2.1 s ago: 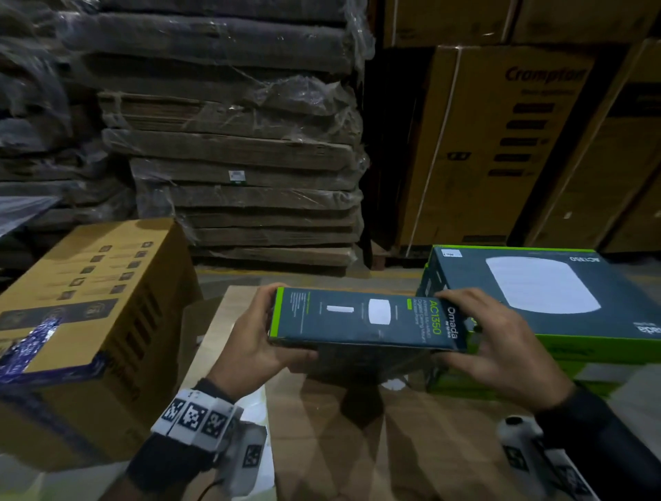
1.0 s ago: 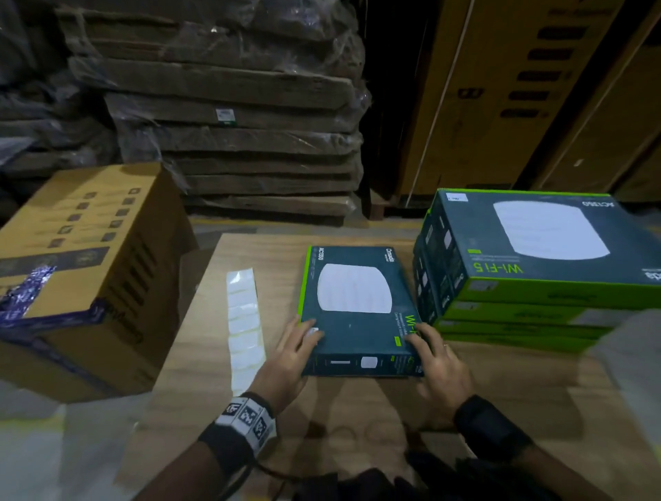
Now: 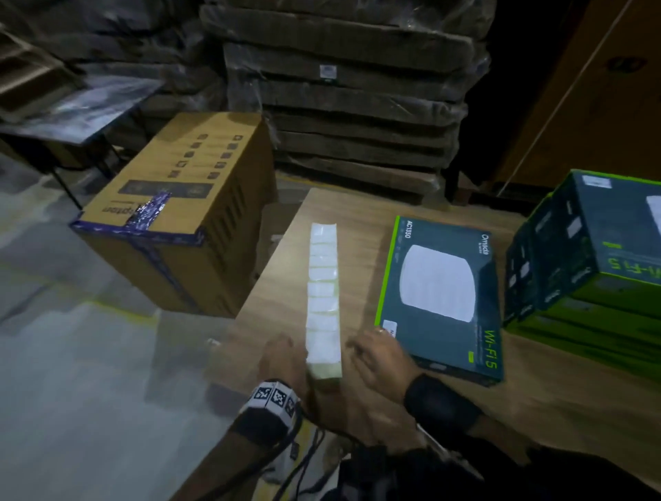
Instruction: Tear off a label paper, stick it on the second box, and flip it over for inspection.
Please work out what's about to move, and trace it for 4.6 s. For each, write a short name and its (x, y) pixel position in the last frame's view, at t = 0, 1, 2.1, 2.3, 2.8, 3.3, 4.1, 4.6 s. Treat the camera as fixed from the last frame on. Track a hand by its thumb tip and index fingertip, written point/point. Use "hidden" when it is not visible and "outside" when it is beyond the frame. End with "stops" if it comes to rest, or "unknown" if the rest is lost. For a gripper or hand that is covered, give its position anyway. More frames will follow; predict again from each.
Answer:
strip of white labels: (323, 300) (319, 298) (321, 299) (321, 298) (318, 288) (333, 274) (422, 290) (562, 334)
single white label: (323, 347) (313, 345) (312, 350) (315, 344) (329, 331) (345, 317) (470, 328) (641, 392)
left hand: (302, 347)/(293, 347) (317, 373)/(308, 369) (301, 369)/(306, 368) (309, 366)/(312, 366) (325, 339)/(327, 326) (350, 322)/(348, 322) (445, 327)/(433, 331) (567, 384)/(552, 380)
right hand: (357, 356)/(347, 350) (314, 359)/(310, 362) (322, 365)/(334, 367) (328, 372)/(332, 367) (338, 337)/(337, 337) (349, 323)/(349, 331) (468, 334)/(474, 346) (640, 416)/(654, 438)

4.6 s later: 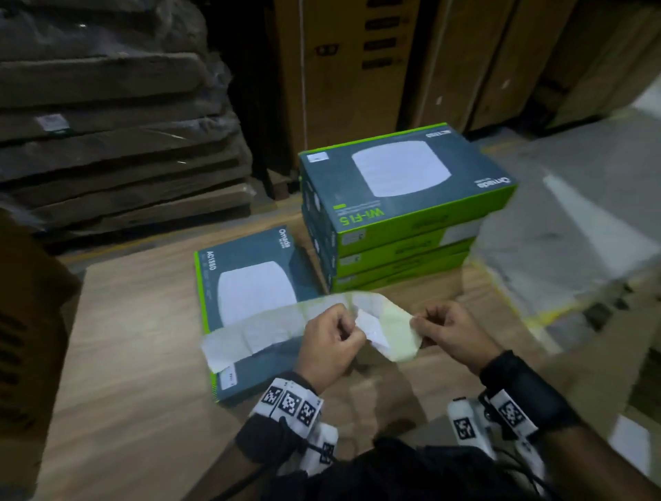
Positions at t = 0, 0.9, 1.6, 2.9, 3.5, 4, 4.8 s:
teal and green Omada Wi-Fi box: (258, 305) (258, 305) (258, 305) (262, 306) (260, 307) (238, 308) (199, 286)
strip of white labels: (305, 318) (423, 282) (411, 286) (377, 303) stops
single white label: (371, 327) (429, 332) (411, 329) (307, 332) (325, 323) (315, 292) (289, 193)
left hand: (358, 334)/(348, 339) (411, 334)/(425, 335) (404, 319)/(420, 314) (230, 363)/(201, 373) (232, 357)/(231, 393) (188, 340)/(178, 321) (168, 349)/(115, 295)
right hand: (411, 321)/(419, 334) (457, 332)/(464, 323) (472, 314)/(465, 312) (304, 330)/(306, 330) (325, 319)/(327, 322) (311, 290)/(317, 294) (293, 188)/(294, 191)

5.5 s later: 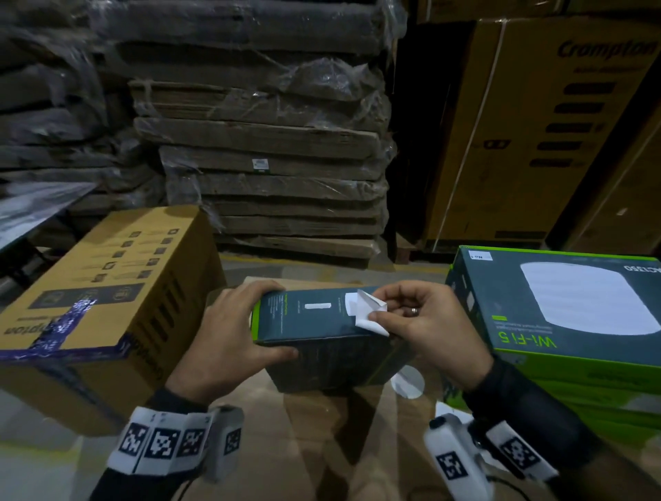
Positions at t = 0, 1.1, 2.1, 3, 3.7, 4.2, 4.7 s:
single white label: (371, 312) (339, 311) (339, 312) (337, 318) stops
left hand: (297, 356)/(289, 288) (320, 298)/(317, 289) (337, 310)/(334, 292) (326, 309)/(338, 295) (332, 307)/(345, 289) (331, 306)/(338, 290) (328, 307)/(336, 288)
right hand: (366, 316)/(368, 300) (339, 301)/(350, 289) (334, 314)/(349, 302) (343, 324)/(337, 305) (339, 322)/(335, 304) stops

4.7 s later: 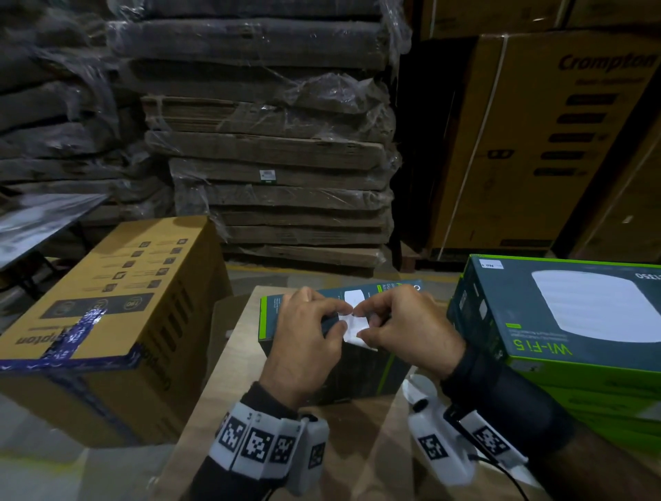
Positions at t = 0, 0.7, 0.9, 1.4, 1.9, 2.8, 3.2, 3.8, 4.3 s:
teal and green Omada Wi-Fi box: (348, 356) (348, 351) (348, 346) (349, 337) (352, 337) (352, 348) (354, 356) (354, 365) (348, 368)
single white label: (355, 329) (352, 323) (349, 317) (349, 302) (349, 303) (354, 323) (354, 328) (353, 330) (357, 357)
left hand: (347, 315)/(354, 296) (346, 333)/(346, 309) (344, 329)/(341, 309) (340, 316)/(338, 286) (351, 316)/(333, 277) (342, 306)/(327, 276) (341, 310)/(347, 302) (358, 347)/(345, 287) (337, 369)/(333, 303)
right hand: (361, 330)/(352, 308) (354, 332)/(357, 318) (358, 334)/(363, 320) (360, 324)/(350, 274) (351, 315)/(353, 247) (353, 289)/(361, 256) (357, 303)/(356, 285) (346, 334)/(365, 298) (382, 373)/(370, 302)

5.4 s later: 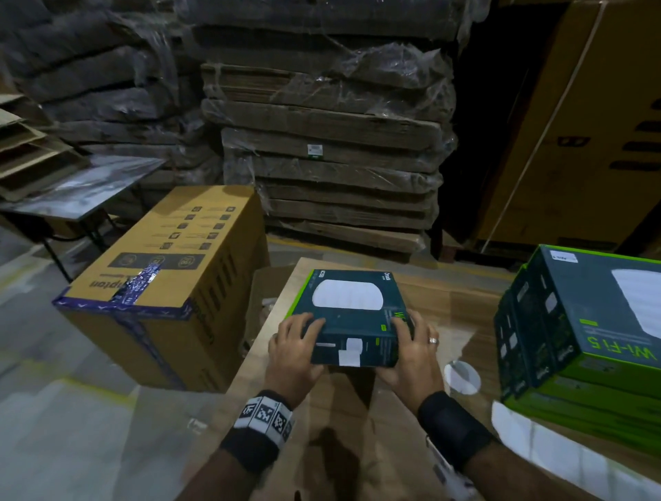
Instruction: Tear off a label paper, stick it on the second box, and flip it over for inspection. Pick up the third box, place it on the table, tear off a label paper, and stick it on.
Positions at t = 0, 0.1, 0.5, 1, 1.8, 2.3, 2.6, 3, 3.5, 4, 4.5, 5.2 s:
teal and green Omada Wi-Fi box: (348, 313) (345, 313) (342, 317) (319, 315) (317, 314) (319, 313) (332, 314) stops
single white label: (350, 357) (346, 360) (342, 378) (311, 379) (309, 376) (309, 377) hidden hidden hidden hidden hidden hidden
teal and green Omada Wi-Fi box: (615, 315) (615, 315) (615, 315) (615, 315) (615, 315) (615, 315) (615, 315) (615, 315) (658, 324) (654, 326) (655, 322) (601, 304)
left hand: (323, 369)/(320, 322) (322, 368)/(318, 325) (319, 378)/(295, 336) (278, 373)/(276, 338) (272, 370)/(272, 333) (292, 352)/(285, 322) (365, 316)/(360, 287) (522, 299)/(521, 269) (632, 337)/(581, 292) (621, 338)/(590, 318) (585, 374)/(572, 296) (534, 312)/(547, 258)
right hand: (371, 370)/(390, 323) (366, 370)/(393, 325) (367, 374)/(393, 336) (343, 382)/(360, 347) (341, 379)/(356, 348) (352, 361)/(365, 337) (398, 335)/(414, 314) (549, 311)/(575, 289) outside outside outside outside

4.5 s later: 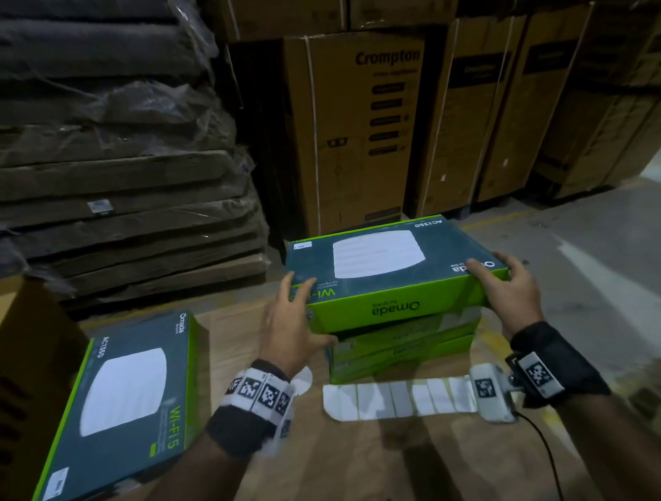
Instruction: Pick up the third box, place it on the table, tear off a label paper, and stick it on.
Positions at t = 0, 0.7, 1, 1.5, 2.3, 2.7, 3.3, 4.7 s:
teal and green Omada Wi-Fi box: (388, 269) (346, 271) (321, 270) (281, 277) (279, 246) (268, 251) (171, 293) (243, 367)
left hand: (338, 339)/(313, 280) (276, 311)/(264, 263) (283, 307)/(275, 254) (281, 298)/(278, 248) (201, 281)/(167, 228) (200, 292)/(156, 229) (24, 328)/(62, 280) (174, 381)/(178, 381)
right hand: (467, 260)/(485, 251) (429, 302)/(423, 249) (398, 286)/(394, 240) (358, 285)/(357, 238) (371, 224)/(375, 192) (330, 241)/(350, 210) (265, 267)/(273, 235) (296, 378)/(304, 348)

